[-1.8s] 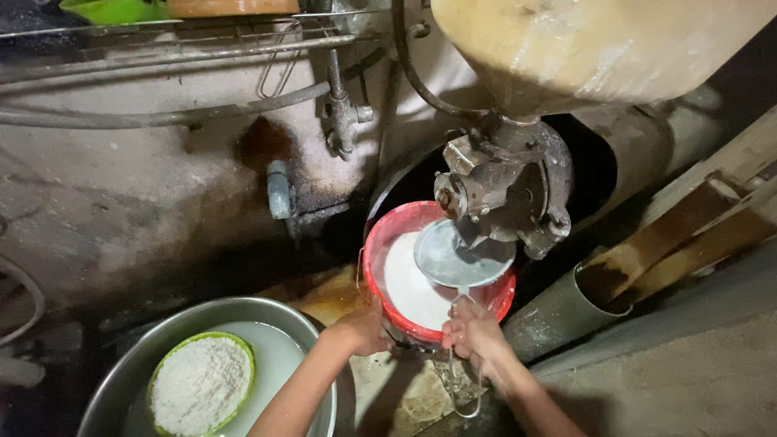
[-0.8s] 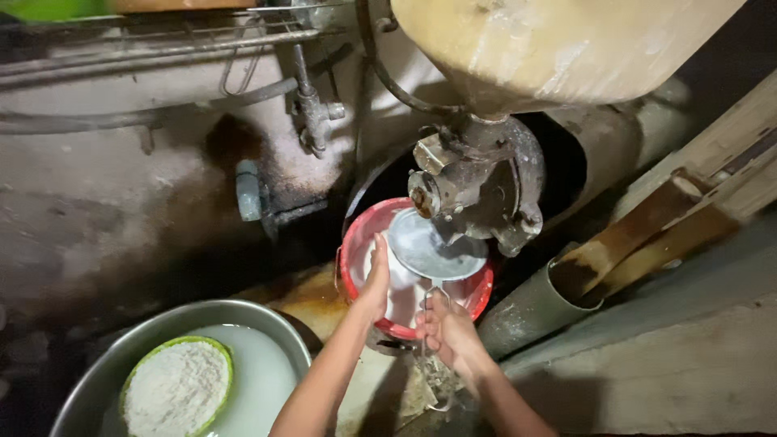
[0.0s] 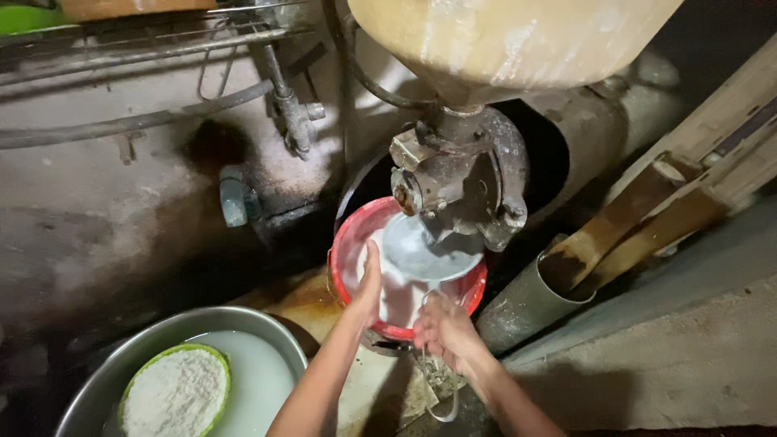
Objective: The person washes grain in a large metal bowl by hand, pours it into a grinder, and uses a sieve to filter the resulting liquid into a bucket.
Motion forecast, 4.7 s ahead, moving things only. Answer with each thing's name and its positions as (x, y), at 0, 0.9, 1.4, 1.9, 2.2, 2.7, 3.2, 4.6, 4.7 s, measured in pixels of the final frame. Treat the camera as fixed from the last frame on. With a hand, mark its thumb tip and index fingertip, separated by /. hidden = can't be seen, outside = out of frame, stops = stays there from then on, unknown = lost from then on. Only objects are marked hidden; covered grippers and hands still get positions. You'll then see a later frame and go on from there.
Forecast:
metal sieve with wire handle: (431, 256) (425, 254) (422, 256) (421, 249) (431, 252) (430, 251) (430, 254) (406, 257) (423, 253)
right hand: (430, 298)/(423, 303) (425, 297)/(415, 300) (424, 298)/(415, 311) (421, 293)/(409, 296) (425, 295)/(415, 297) (423, 292)/(412, 299) (426, 294)/(412, 305) (418, 298)/(411, 312) (422, 295)/(413, 300)

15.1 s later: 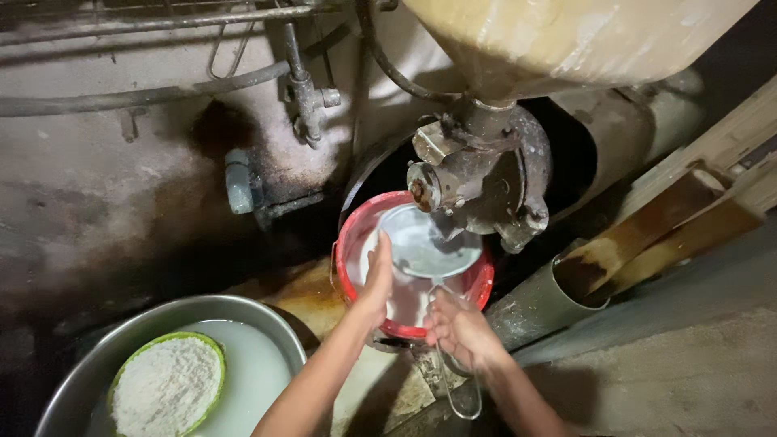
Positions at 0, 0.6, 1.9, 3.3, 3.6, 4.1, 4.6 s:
metal sieve with wire handle: (431, 251) (445, 249) (448, 251) (433, 256) (443, 255) (438, 257) (428, 255)
left hand: (382, 233)/(373, 240) (380, 232)/(374, 240) (383, 236)/(375, 241) (393, 241)/(394, 250) (393, 241)/(391, 250) (392, 243)/(393, 253) (389, 238)/(387, 247)

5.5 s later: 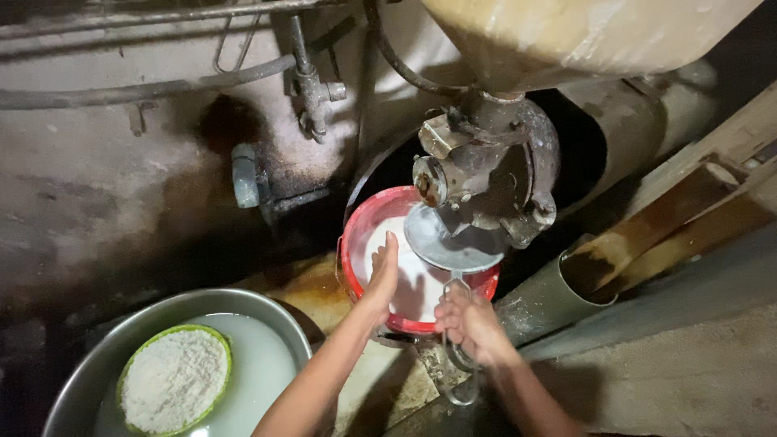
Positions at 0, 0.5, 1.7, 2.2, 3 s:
metal sieve with wire handle: (455, 246) (454, 246) (438, 247) (445, 248) (445, 250)

